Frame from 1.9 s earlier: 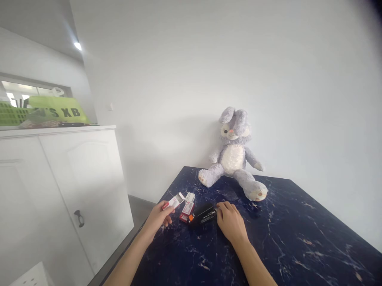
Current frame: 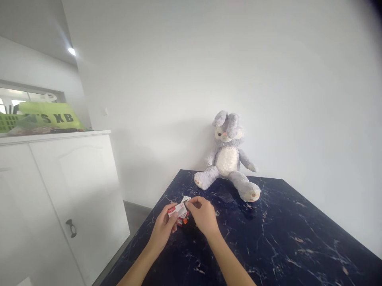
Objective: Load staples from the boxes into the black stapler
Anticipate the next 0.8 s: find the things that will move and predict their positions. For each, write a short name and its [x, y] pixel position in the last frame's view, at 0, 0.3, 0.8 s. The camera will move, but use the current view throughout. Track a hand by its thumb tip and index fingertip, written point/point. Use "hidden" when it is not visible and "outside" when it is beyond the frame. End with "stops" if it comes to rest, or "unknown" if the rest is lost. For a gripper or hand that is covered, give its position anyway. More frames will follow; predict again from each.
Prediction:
silver strip of staples: [201, 201] [196, 202] [187, 203]

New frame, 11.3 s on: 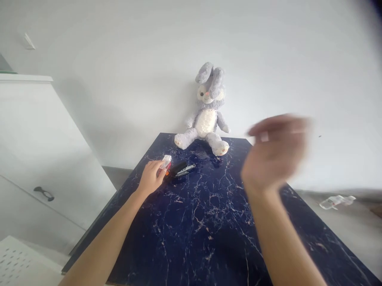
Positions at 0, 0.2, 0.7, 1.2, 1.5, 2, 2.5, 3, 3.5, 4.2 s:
left hand: [165, 167]/[167, 162] [161, 166]/[164, 162] [172, 175]/[172, 168] [167, 172]/[167, 164] [171, 177]/[169, 173] [161, 167]/[162, 162] [165, 164]/[165, 163] [164, 170]/[167, 165] [158, 168]/[163, 169] [162, 175]/[164, 166]

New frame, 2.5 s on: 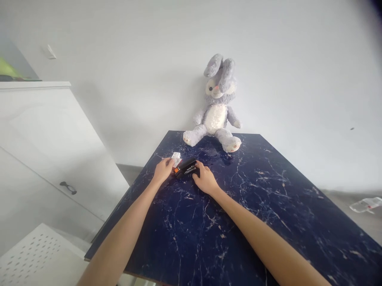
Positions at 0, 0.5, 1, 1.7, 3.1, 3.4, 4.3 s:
black stapler with orange button: [186, 168] [187, 171] [184, 169] [185, 167] [186, 170] [187, 171] [239, 195]
red and white staple box: hidden [174, 167] [171, 171] [174, 165] [173, 169] [175, 169] [201, 190]
left hand: [174, 162]/[174, 161] [173, 167]/[175, 162] [167, 165]/[172, 166] [171, 172]/[173, 164] [173, 175]/[176, 167] [173, 178]/[180, 167] [183, 163]/[182, 158]
right hand: [195, 175]/[195, 162] [196, 175]/[195, 162] [174, 151]/[173, 148] [195, 155]/[191, 156] [192, 172]/[193, 168] [193, 175]/[194, 171] [239, 201]/[239, 196]

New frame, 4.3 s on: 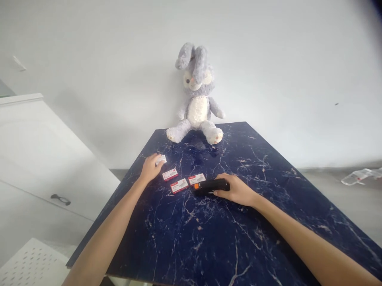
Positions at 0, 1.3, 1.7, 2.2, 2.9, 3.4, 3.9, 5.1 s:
black stapler with orange button: [211, 187] [217, 180] [215, 179] [211, 180] stops
red and white staple box: [179, 186] hidden [185, 184] [185, 182] [210, 196] [195, 185] [202, 190] [198, 183]
small white staple box: [161, 160] hidden [175, 206] stops
silver strip of staples: hidden hidden hidden hidden hidden [212, 188] hidden [240, 178]
left hand: [163, 162]/[163, 156] [195, 186]/[201, 176] [186, 180]/[190, 175] [187, 188]/[186, 182] [201, 197]/[206, 190] [189, 181]/[189, 180] [196, 189]/[196, 188] [191, 181]/[190, 182]
right hand: [215, 192]/[216, 187] [220, 186]/[224, 183] [239, 183]/[237, 182] [229, 181]/[228, 181] [210, 204]/[205, 188] [214, 195]/[209, 182] [215, 187]/[213, 187] [238, 169]/[233, 173]

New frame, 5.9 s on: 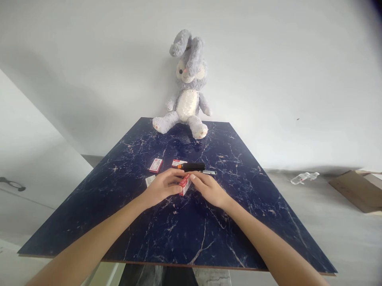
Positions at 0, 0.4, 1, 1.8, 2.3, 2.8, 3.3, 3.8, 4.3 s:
red and white staple box: [185, 184] [194, 188] stops
left hand: [183, 188]/[185, 175] [186, 191]/[193, 188] [179, 184]/[185, 174] [179, 184]/[184, 175] [179, 185]/[185, 176] [180, 185]/[185, 177] [180, 186]/[185, 179] stops
right hand: [193, 176]/[189, 183] [219, 162]/[212, 158] [220, 171]/[216, 169] [218, 162]/[217, 158] [209, 169]/[204, 168] [209, 172]/[207, 172] stops

